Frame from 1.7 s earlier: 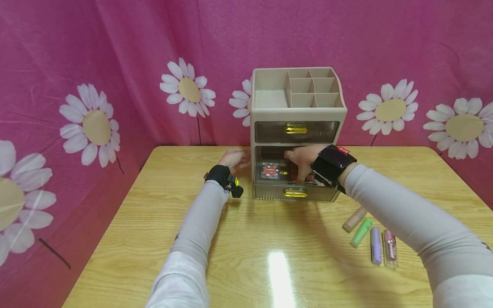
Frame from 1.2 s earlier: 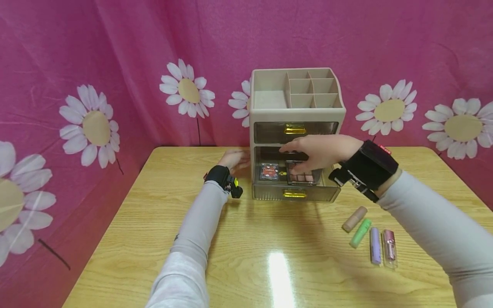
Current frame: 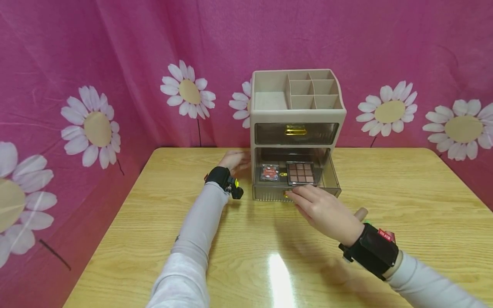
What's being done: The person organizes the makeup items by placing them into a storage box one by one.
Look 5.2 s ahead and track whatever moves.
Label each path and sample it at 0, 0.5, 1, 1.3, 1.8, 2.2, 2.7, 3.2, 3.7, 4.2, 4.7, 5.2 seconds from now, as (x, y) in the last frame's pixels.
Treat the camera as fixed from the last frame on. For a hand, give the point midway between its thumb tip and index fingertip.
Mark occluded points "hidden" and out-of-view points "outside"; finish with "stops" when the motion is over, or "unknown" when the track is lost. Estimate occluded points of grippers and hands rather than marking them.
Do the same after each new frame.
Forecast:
translucent drawer with gold handle: (296, 185) (296, 185) (295, 180) (294, 172) (292, 162) (292, 158) stops
right hand: (292, 198) (293, 195) (292, 189) (290, 179) (290, 164) (291, 158) (291, 156) (290, 156) (283, 169) (286, 175) stops

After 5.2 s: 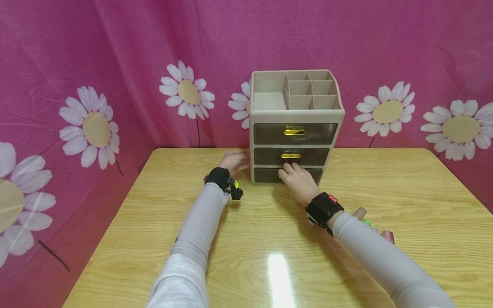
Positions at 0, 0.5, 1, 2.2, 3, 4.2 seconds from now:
translucent drawer with gold handle: (288, 175) (289, 183) (290, 191) (292, 200) stops
beige makeup tube: (359, 215) (359, 215) (359, 215) (359, 215) hidden (347, 217)
right hand: (285, 174) (287, 184) (288, 193) (291, 207) (303, 207) (348, 212)

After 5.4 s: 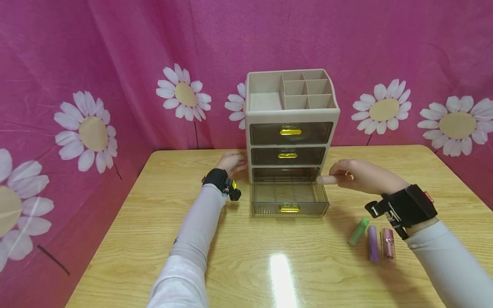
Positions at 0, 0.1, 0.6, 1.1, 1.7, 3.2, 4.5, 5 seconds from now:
beige makeup tube: (331, 180) (323, 178) (288, 182) (272, 193) (269, 197) (268, 201) (268, 207) (268, 207)
right hand: (332, 182) (325, 180) (295, 183) (282, 188) (278, 192) (278, 187) (327, 181) (352, 219)

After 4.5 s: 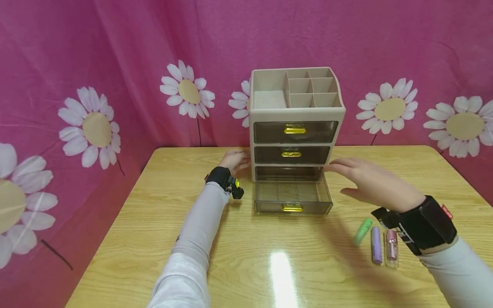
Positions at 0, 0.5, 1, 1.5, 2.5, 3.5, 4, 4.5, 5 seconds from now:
green makeup tube: (362, 232) (362, 232) (363, 234) (360, 233) (341, 190) (278, 178) (275, 188) (275, 191) (274, 194)
right hand: (331, 181) (356, 219) (352, 235) (353, 234) (334, 193) (279, 180) (272, 188) (274, 191) (275, 194)

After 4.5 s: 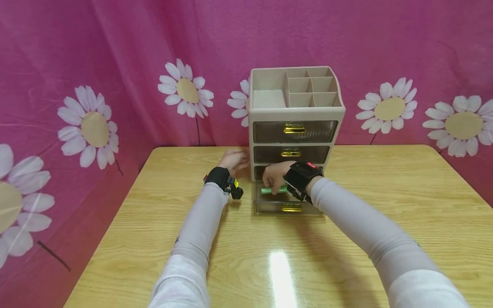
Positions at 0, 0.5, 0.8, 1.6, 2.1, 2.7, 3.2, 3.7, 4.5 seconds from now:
right hand: (274, 191) (274, 194) (274, 193) (273, 189) (291, 179) (339, 195) (367, 216) (372, 231) (366, 240)

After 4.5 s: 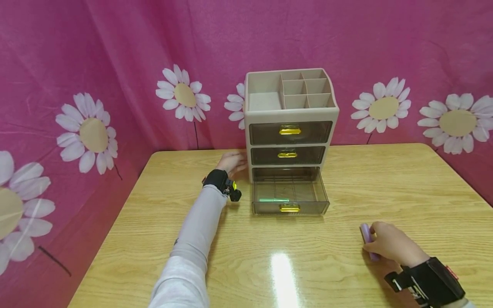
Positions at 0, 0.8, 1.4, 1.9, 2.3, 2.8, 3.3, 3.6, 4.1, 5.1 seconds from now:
purple makeup tube: (369, 241) (349, 191) (306, 171) (278, 178) (272, 186) (273, 191) (273, 193) stops
right hand: (364, 238) (344, 190) (306, 172) (280, 177) (276, 183) (278, 187) (280, 187) (281, 187) (281, 189) (324, 173)

